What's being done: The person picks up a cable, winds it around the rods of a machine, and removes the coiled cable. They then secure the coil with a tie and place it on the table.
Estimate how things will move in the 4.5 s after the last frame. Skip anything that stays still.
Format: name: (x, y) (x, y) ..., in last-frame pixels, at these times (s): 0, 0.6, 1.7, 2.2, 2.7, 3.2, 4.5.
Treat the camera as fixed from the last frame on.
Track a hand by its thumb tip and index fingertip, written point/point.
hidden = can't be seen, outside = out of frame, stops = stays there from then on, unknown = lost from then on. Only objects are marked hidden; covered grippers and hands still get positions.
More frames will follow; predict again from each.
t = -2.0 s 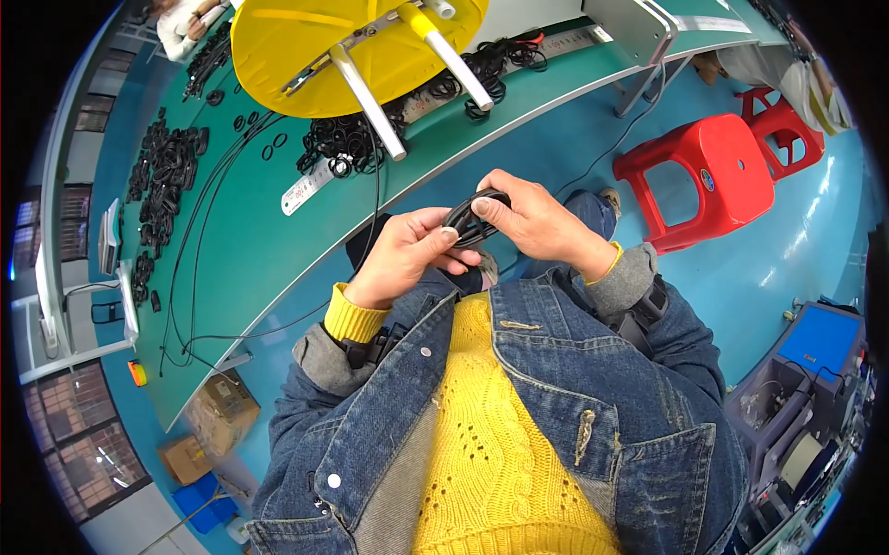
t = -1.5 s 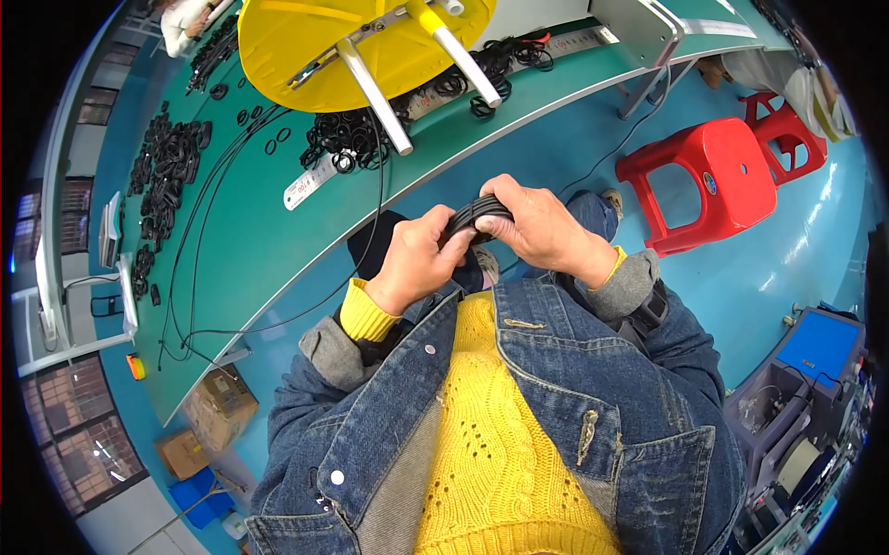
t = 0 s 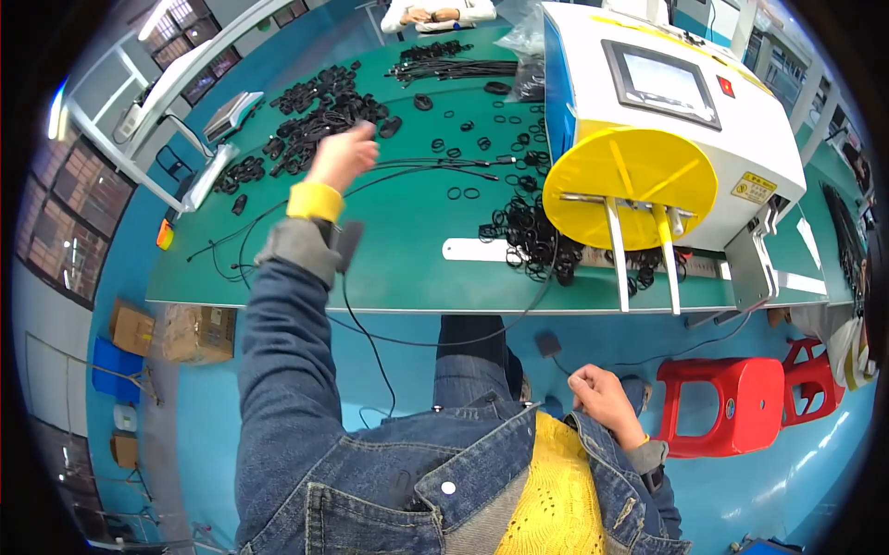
black cable: (424, 344) (522, 315) (483, 288) (479, 287) (467, 287) (449, 289) (460, 214)
left hand: (376, 125)/(380, 137) (562, 248)/(542, 232) (505, 186)/(505, 190) (528, 175)/(527, 179) (528, 151)/(538, 155) (517, 145)/(516, 147) (511, 221)/(524, 212)
right hand: (572, 380)/(573, 387) (577, 385)/(580, 390) (564, 394)/(566, 400) (564, 392)/(564, 399) (579, 387)/(580, 393) (587, 391)/(588, 397) (708, 343)/(726, 326)

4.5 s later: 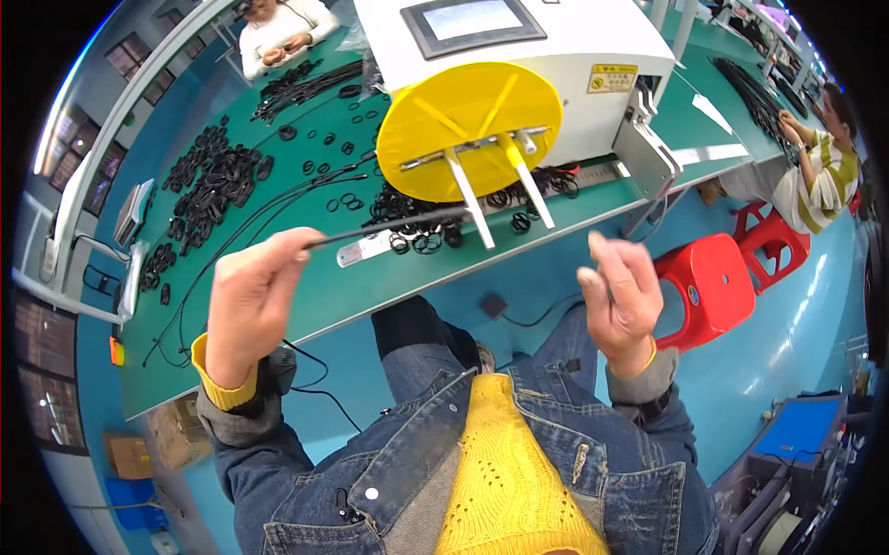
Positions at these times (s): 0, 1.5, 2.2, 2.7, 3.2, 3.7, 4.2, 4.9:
black cable: (322, 241) (433, 187) (245, 349) (273, 374) (268, 373) (257, 360) (435, 187) (476, 172)
left hand: (297, 248)/(307, 234) (429, 192)/(429, 181) (399, 187)/(402, 179) (407, 231)/(409, 221) (395, 233)/(398, 222) (379, 209)/(383, 198) (428, 199)/(425, 190) (449, 202)/(444, 186)
right hand: (572, 266)/(583, 240) (526, 243)/(533, 243) (502, 280)/(507, 285) (498, 305)/(504, 306) (489, 316)/(496, 315) (485, 306)/(491, 305) (527, 320)/(530, 319) (566, 321)/(566, 322)

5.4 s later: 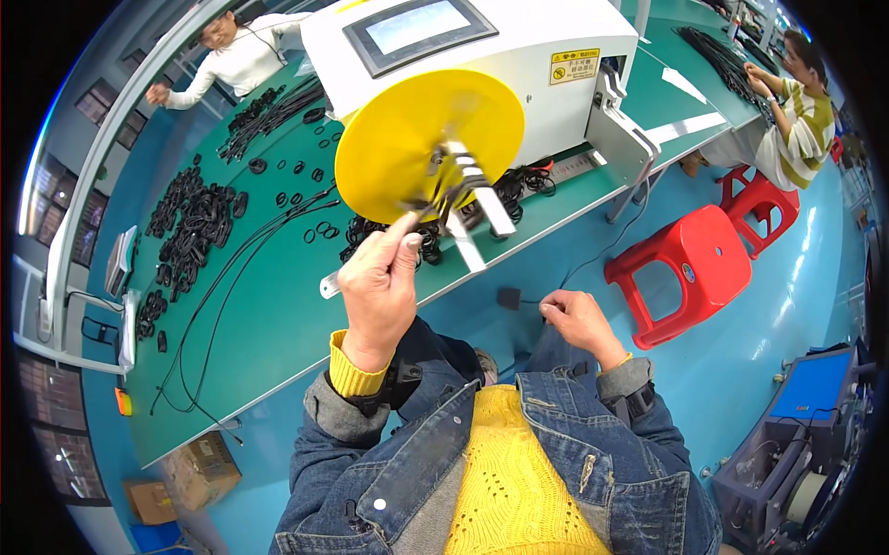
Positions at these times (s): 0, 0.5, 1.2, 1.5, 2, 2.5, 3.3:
black cable: (447, 194) (513, 173) (530, 181) (537, 185) (497, 198) (502, 194) (523, 175)
left hand: (421, 239)/(414, 219) (510, 193)/(510, 171) (561, 196)/(558, 186) (562, 216)/(559, 209) (471, 225)/(470, 203) (472, 232)/(474, 213) (528, 194)/(496, 127)
right hand: (545, 308)/(546, 309) (541, 217)/(536, 203) (536, 222)/(532, 216) (534, 245)/(529, 237) (518, 247)/(510, 240) (539, 200)/(529, 208) (547, 209)/(539, 187)

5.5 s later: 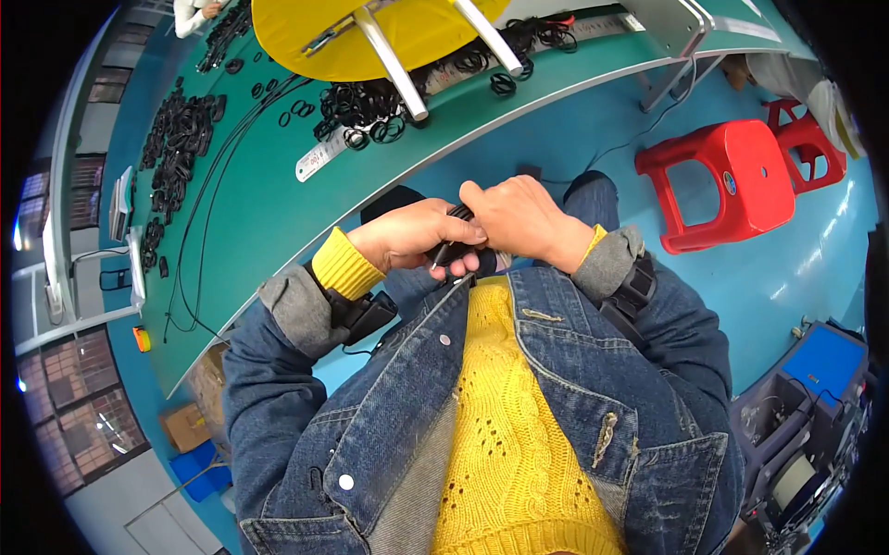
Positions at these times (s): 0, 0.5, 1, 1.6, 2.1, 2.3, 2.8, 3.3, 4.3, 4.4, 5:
black cable: (456, 236) (470, 213) (467, 212) (478, 182) (489, 153) (486, 95) (436, 69) (411, 78) (467, 177) (460, 173) (402, 229)
small black ring tie: hidden hidden hidden hidden hidden (556, 15) (521, 38) (496, 71) (442, 160) hidden hidden
left hand: (489, 236)/(482, 240) (487, 239)/(480, 246) (488, 239)/(482, 248) (495, 206)/(481, 201) (521, 168)/(506, 175) (527, 113)/(513, 123) (467, 70)/(460, 72) (431, 85)/(413, 76) (489, 210)/(488, 189) (486, 205)/(484, 175) (418, 253)/(407, 237)
right hand: (474, 215)/(481, 201) (471, 207)/(470, 198) (479, 209)/(473, 193) (451, 182)/(477, 171) (566, 22)/(577, 21) (555, 11)/(558, 24) (517, 31)/(525, 50) (496, 61)/(498, 80) (468, 176)/(447, 146) (459, 184)/(441, 155) (360, 245)/(378, 216)

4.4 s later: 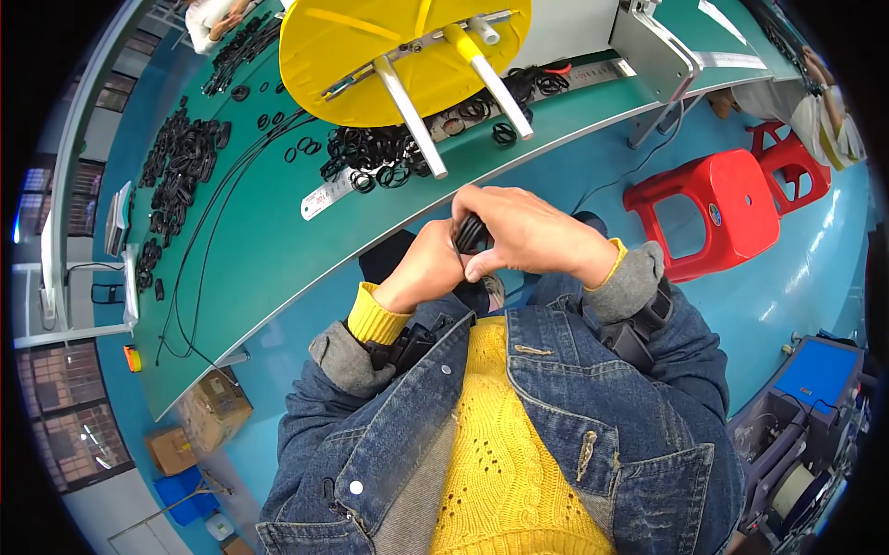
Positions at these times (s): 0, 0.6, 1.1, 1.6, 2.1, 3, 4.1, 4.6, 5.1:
black cable: (471, 233) (415, 284) hidden hidden hidden hidden hidden hidden hidden
black cable: (211, 201) (211, 201) (211, 201) (168, 269) (154, 286) (255, 215) (272, 261) (378, 81) (429, 73)
left hand: (494, 262)/(491, 234) (429, 306)/(418, 291) (139, 221)/(147, 212) (219, 176)/(224, 169) (155, 194)/(155, 192) (388, 103)/(383, 72) (363, 98)/(364, 86) (331, 115)/(324, 93) (355, 126)/(346, 95)
right hand: (470, 244)/(455, 218) (377, 299)/(395, 273) (424, 327)/(431, 321) (413, 328)/(419, 324) (414, 331)/(418, 332) (532, 72)/(530, 32) (569, 175)/(569, 183) (557, 202)/(558, 211) (562, 193)/(561, 201)

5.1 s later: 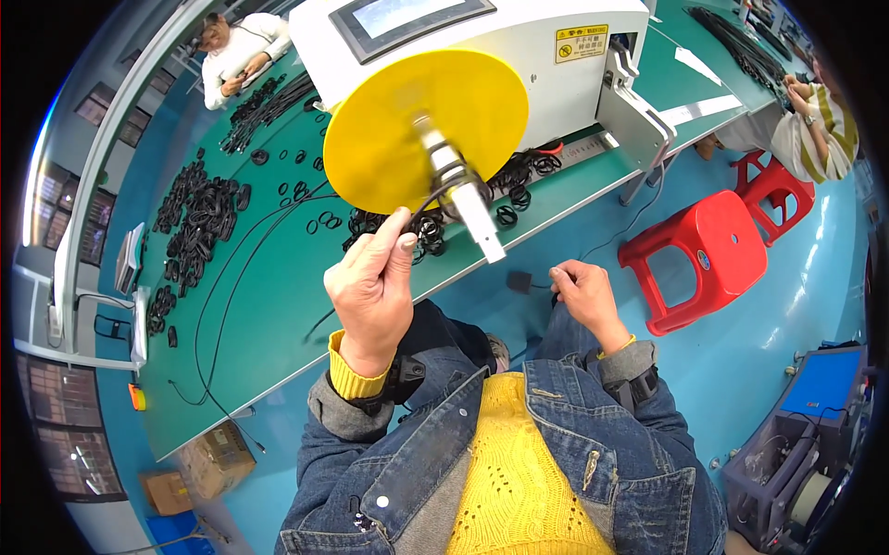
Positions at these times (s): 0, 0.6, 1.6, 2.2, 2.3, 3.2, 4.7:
black cable: (450, 180) (492, 174) (491, 188) (517, 223) (534, 253) (500, 349) (485, 357)
left hand: (409, 240)/(403, 216) (495, 212)/(499, 159) (483, 199)/(469, 167) (508, 254)/(498, 228) (530, 285)/(520, 256) (524, 365)/(518, 367) (499, 383)/(490, 385)
right hand: (555, 272)/(555, 279) (535, 222)/(542, 208) (498, 218)/(515, 174) (513, 230)/(536, 210) (528, 243)/(549, 229) (494, 349)/(497, 328) (491, 353)/(490, 348)

